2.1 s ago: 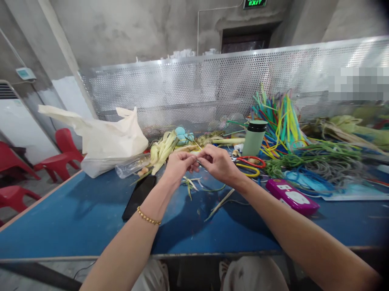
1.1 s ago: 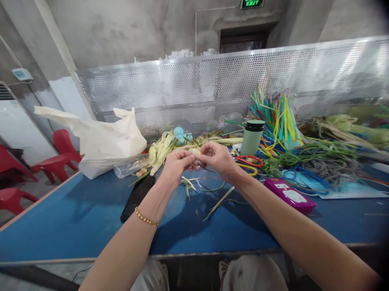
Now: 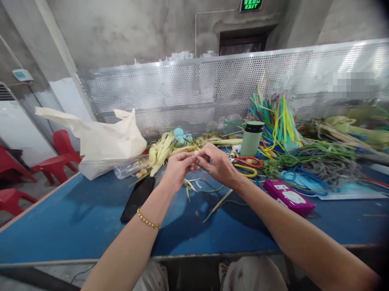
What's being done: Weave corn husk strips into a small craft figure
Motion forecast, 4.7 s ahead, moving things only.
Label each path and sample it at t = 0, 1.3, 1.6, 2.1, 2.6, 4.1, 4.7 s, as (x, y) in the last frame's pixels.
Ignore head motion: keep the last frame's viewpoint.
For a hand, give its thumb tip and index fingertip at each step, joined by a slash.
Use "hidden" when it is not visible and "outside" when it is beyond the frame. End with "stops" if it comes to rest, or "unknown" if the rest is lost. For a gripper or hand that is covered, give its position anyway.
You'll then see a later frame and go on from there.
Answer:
left hand: (200, 157)/(198, 158) (199, 154)/(197, 157) (199, 155)/(195, 157) (194, 153)/(189, 155) (197, 154)/(194, 157) stops

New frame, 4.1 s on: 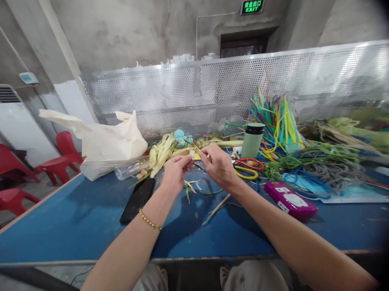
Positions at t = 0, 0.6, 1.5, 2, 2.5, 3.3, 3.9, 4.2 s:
right hand: (200, 153)/(199, 157) (195, 158)/(195, 160) (198, 154)/(200, 158) (194, 158)/(195, 161) (193, 159)/(194, 160) (197, 156)/(198, 160) (198, 152)/(199, 159) (194, 153)/(198, 158)

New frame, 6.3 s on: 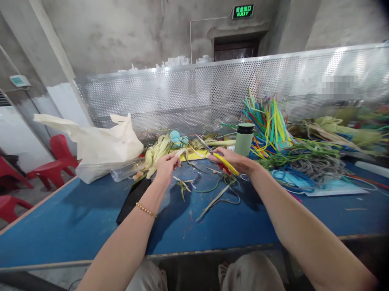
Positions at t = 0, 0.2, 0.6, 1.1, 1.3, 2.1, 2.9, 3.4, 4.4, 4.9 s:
pale corn husk strip: (181, 153) (172, 152) (180, 157) (179, 157) (182, 155) (183, 160) (188, 160) (186, 169) (189, 162) (190, 162)
small woven corn husk figure: (183, 186) (183, 186) (183, 186) (183, 186) (183, 186) (183, 186) (183, 186) (183, 186) (188, 166) (189, 169)
yellow-handled scissors: (218, 157) (205, 169) (203, 170) (201, 170) (201, 168) (216, 173) hidden hidden hidden hidden
left hand: (180, 157)/(179, 160) (173, 155)/(171, 157) (182, 160)/(180, 162) (183, 158)/(179, 162) (183, 158)/(180, 159) (184, 160)/(183, 160) (187, 159)/(188, 160) (177, 184)/(179, 184) (189, 163)/(187, 163) (192, 165)/(191, 167)
right hand: (208, 160)/(211, 157) (196, 175)/(200, 170) (191, 175)/(196, 170) (190, 174)/(196, 169) (191, 172)/(197, 168) (214, 170)/(217, 169) (188, 159)/(192, 161) (189, 170)/(192, 172) (190, 164)/(193, 165) (190, 164)/(193, 165)

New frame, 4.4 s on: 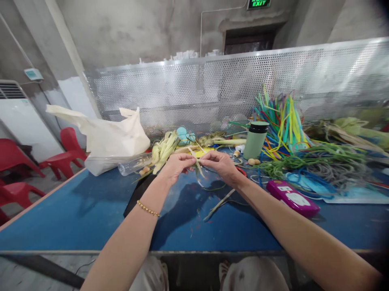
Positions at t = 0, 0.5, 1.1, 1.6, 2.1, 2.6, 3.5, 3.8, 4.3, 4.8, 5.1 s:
right hand: (200, 162)/(202, 163) (199, 162)/(202, 163) (199, 165)/(203, 167) (199, 165)/(202, 168) (215, 145)/(216, 150) (225, 190)/(222, 190) (221, 163)/(224, 165) (206, 159)/(202, 160) (199, 163)/(195, 164) (198, 157)/(200, 160) (198, 158)/(202, 158)

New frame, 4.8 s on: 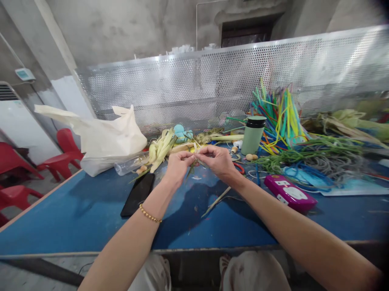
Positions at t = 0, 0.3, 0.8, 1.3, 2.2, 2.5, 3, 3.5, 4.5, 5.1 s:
small woven corn husk figure: (196, 155) (196, 156) (199, 152) (199, 152) (197, 149) (198, 150) (199, 153) (202, 150) (201, 152) (199, 153)
left hand: (200, 157)/(199, 158) (199, 159)/(199, 158) (203, 160)/(199, 159) (201, 157)/(199, 158) (200, 155)/(197, 155) (201, 156)/(199, 156) (200, 156)/(198, 156) (203, 159)/(202, 157) (201, 154)/(196, 158) (195, 148)/(196, 153)

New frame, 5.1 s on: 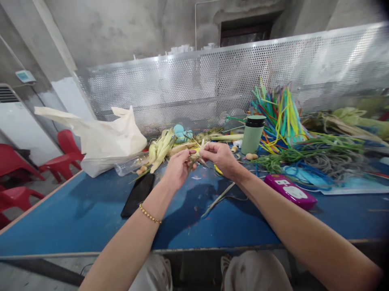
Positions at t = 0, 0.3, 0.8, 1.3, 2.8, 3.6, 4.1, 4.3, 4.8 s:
left hand: (194, 148)/(195, 153) (202, 158)/(201, 156) (204, 160)/(202, 159) (200, 157)/(198, 160) (199, 158)/(199, 159) (201, 160)/(200, 160) (201, 156)/(197, 159) stops

